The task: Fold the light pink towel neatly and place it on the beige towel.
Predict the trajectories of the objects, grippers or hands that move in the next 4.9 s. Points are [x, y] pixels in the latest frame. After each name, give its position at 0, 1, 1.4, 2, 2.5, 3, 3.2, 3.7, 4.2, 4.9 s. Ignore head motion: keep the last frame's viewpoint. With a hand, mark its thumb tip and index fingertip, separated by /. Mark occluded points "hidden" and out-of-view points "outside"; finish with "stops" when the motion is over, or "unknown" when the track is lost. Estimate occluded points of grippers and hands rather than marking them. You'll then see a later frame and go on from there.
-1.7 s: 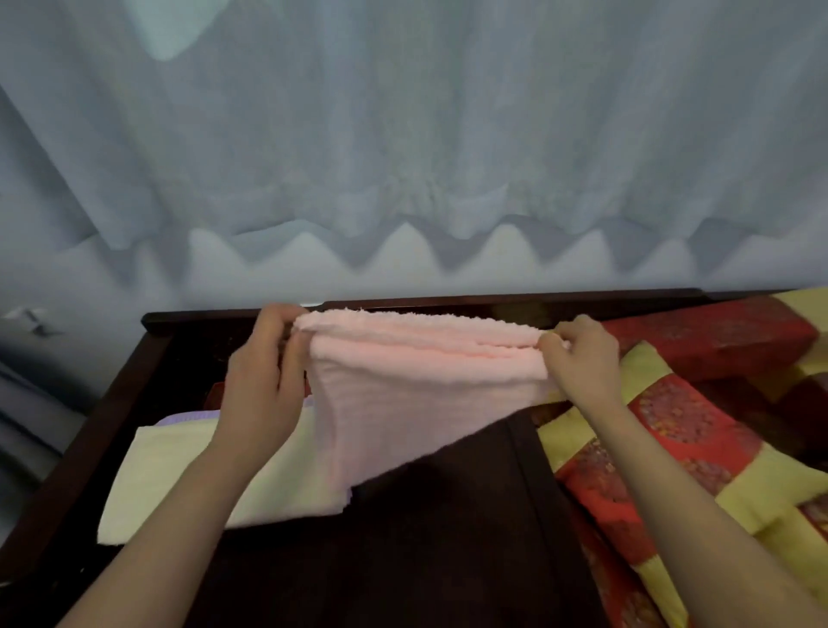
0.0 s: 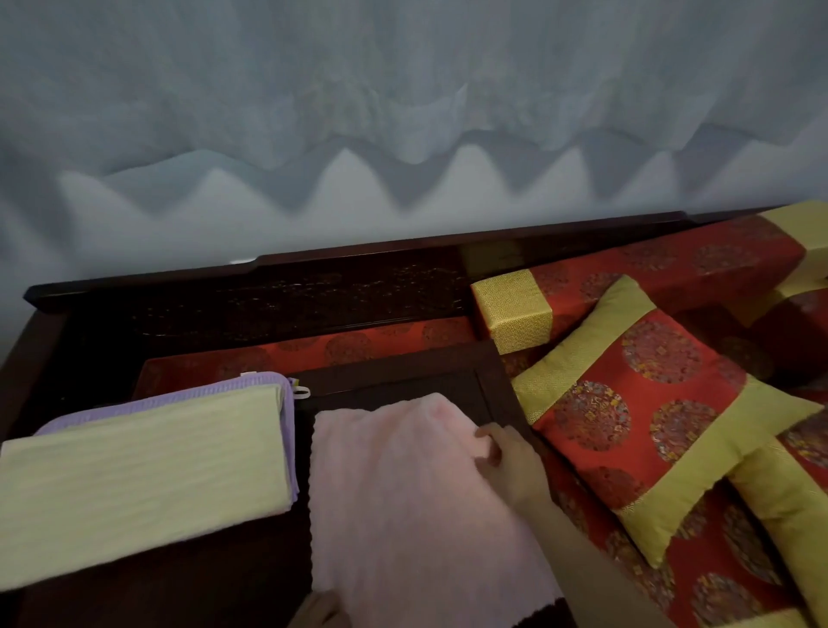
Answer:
light pink towel: hidden hidden hidden [429, 535] [436, 550] [437, 507] [433, 511] [438, 567] [434, 559] [438, 555]

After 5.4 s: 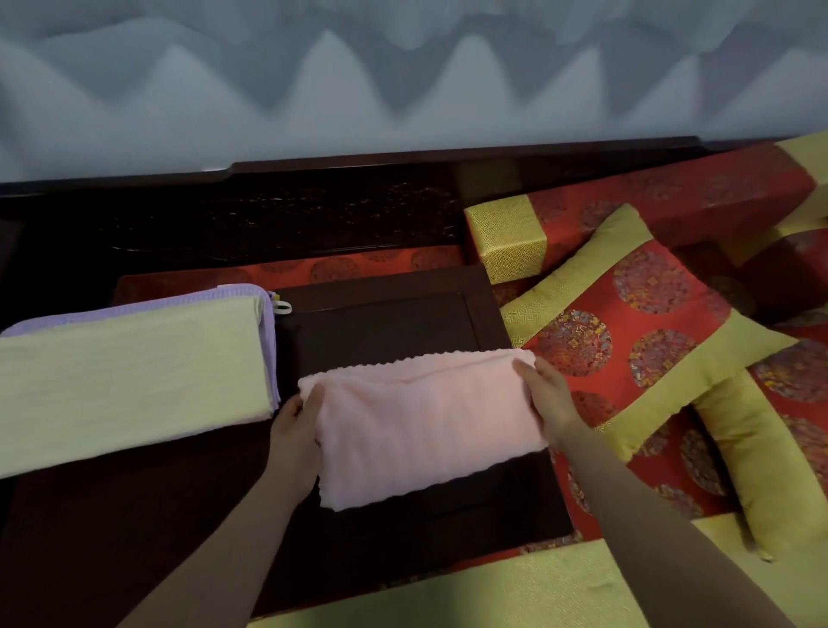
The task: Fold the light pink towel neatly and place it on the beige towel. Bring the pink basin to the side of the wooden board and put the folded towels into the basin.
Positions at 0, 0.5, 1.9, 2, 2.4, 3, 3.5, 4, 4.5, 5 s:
light pink towel: [427, 427] [418, 451] [417, 450] [417, 450] [423, 457] [170, 328] [145, 371] [145, 377] [142, 364] [142, 364]
left hand: [323, 385]/[330, 391] [306, 435]/[292, 416] [317, 427]/[294, 411] [319, 422]/[291, 406] [359, 458]/[343, 446] outside outside outside [772, 246]/[797, 11] outside
right hand: [513, 362]/[511, 361] [516, 380]/[512, 376] [484, 380]/[505, 360] [487, 383]/[511, 371] [485, 433]/[498, 429] [242, 285]/[267, 254] [224, 347]/[238, 323] [272, 326]/[301, 297] outside unknown

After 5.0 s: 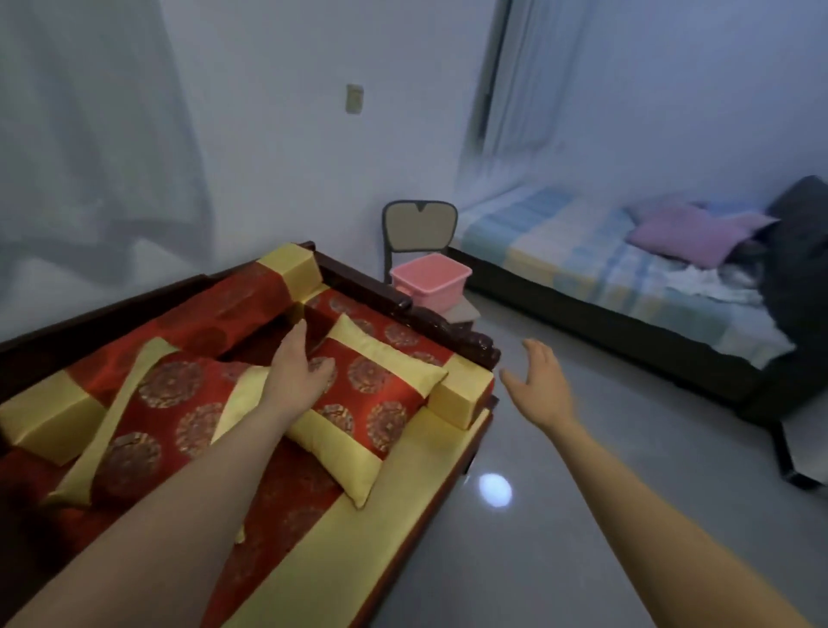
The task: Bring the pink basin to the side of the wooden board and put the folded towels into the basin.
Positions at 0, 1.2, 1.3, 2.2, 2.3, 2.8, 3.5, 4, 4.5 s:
pink plastic basin: [431, 281] [431, 281] [431, 281] [430, 282] [430, 282] [438, 275] [447, 253] [508, 326] [530, 413]
left hand: [331, 357]/[301, 319] [461, 243]/[448, 247] [450, 242]/[444, 248] [409, 276]/[411, 282] [407, 274]/[408, 282] [410, 262]/[417, 270] [458, 242]/[461, 255] [575, 326]/[573, 338] [645, 439]/[646, 442]
right hand: [500, 367]/[522, 340] [539, 230]/[538, 234] [525, 228]/[523, 232] [452, 255]/[451, 257] [451, 255]/[451, 258] [453, 244]/[456, 251] [441, 211]/[445, 219] [471, 269]/[472, 278] [480, 342]/[478, 353]

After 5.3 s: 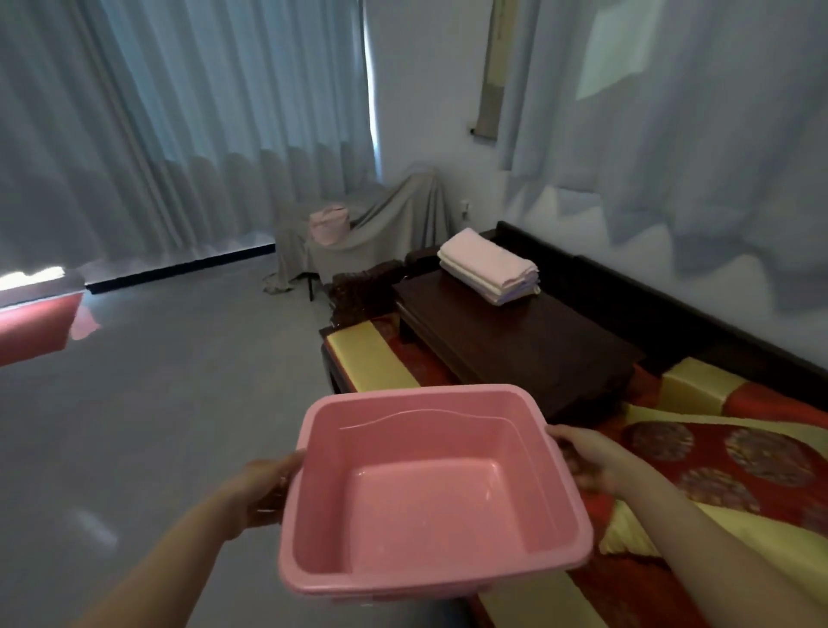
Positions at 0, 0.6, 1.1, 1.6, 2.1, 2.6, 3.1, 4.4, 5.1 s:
light pink towel: [488, 258] [488, 258] [488, 258] [488, 258] [488, 257] [493, 279] [490, 270] [527, 236] [507, 322]
stack of folded beige and purple towels: [484, 286] [484, 286] [484, 286] [484, 286] [478, 291] [471, 297] [471, 288] [502, 273] [478, 344]
pink plastic basin: [431, 492] [477, 343] [523, 330] [517, 325] stops
left hand: [308, 449]/[305, 476] [418, 273]/[414, 286] [489, 260]/[485, 271] [482, 243]/[470, 256] [473, 220]/[473, 219] [474, 241]/[472, 252] [472, 234]/[471, 249] [490, 194]/[500, 211] [493, 290]/[497, 291]
right hand: [542, 433]/[542, 450] [558, 339]/[551, 346] [592, 324]/[578, 327] [595, 300]/[586, 316] [518, 244]/[525, 253] [509, 262]/[529, 292] [507, 257]/[515, 273] [605, 225]/[631, 273] [532, 325]/[546, 343]

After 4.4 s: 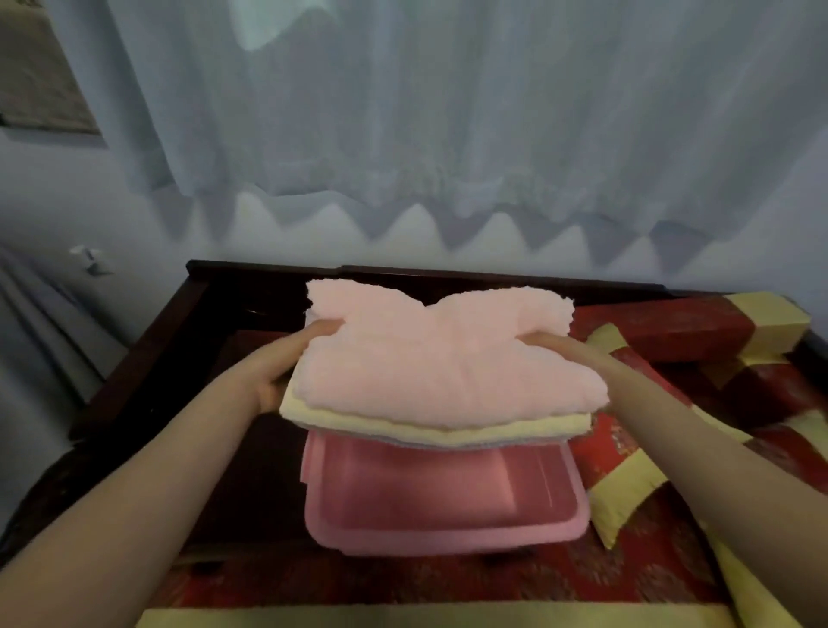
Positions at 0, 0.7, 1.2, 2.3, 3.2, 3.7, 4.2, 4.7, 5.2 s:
light pink towel: [442, 356] [440, 465] [431, 461] [436, 457] [686, 555] outside outside outside outside
stack of folded beige and purple towels: [437, 434] [427, 526] [412, 407] [428, 404] [687, 478] outside outside outside outside
pink plastic basin: [444, 482] [444, 482] [444, 482] [434, 446] [683, 545] outside outside outside outside
left hand: [354, 333]/[360, 338] [388, 441]/[381, 430] [374, 460]/[385, 422] [318, 393]/[324, 415] [571, 428]/[567, 435] outside outside outside outside
right hand: [579, 300]/[574, 325] [479, 445]/[492, 445] [500, 438]/[479, 395] [550, 413]/[547, 417] outside outside outside outside outside

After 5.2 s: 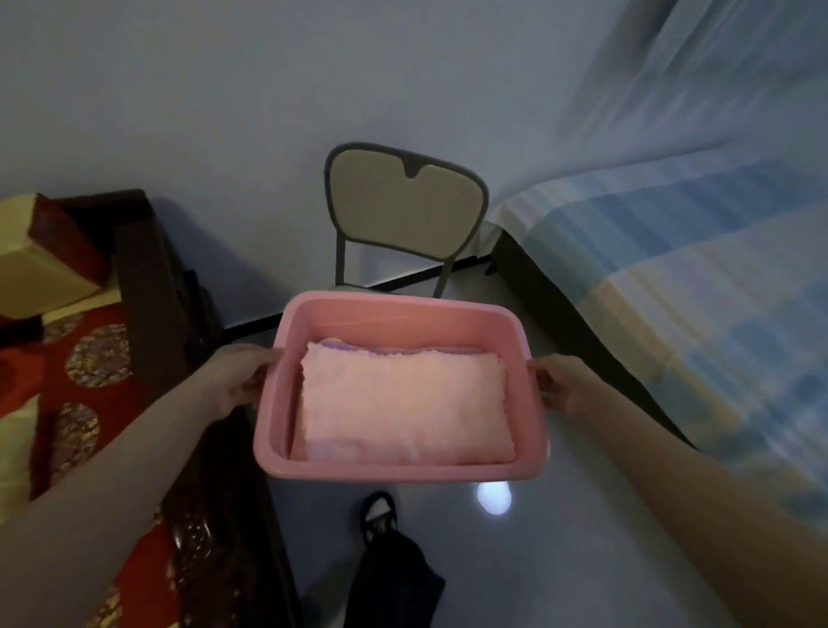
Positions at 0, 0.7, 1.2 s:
light pink towel: [405, 405] [369, 330] [368, 328]
stack of folded beige and purple towels: [401, 350] [355, 296] [353, 298]
pink plastic basin: [401, 388] [365, 320] [365, 318]
left hand: [285, 357]/[285, 361] [291, 327]/[289, 332] [290, 323]/[288, 331]
right hand: [526, 367]/[527, 367] [433, 293]/[431, 291] [426, 289]/[424, 288]

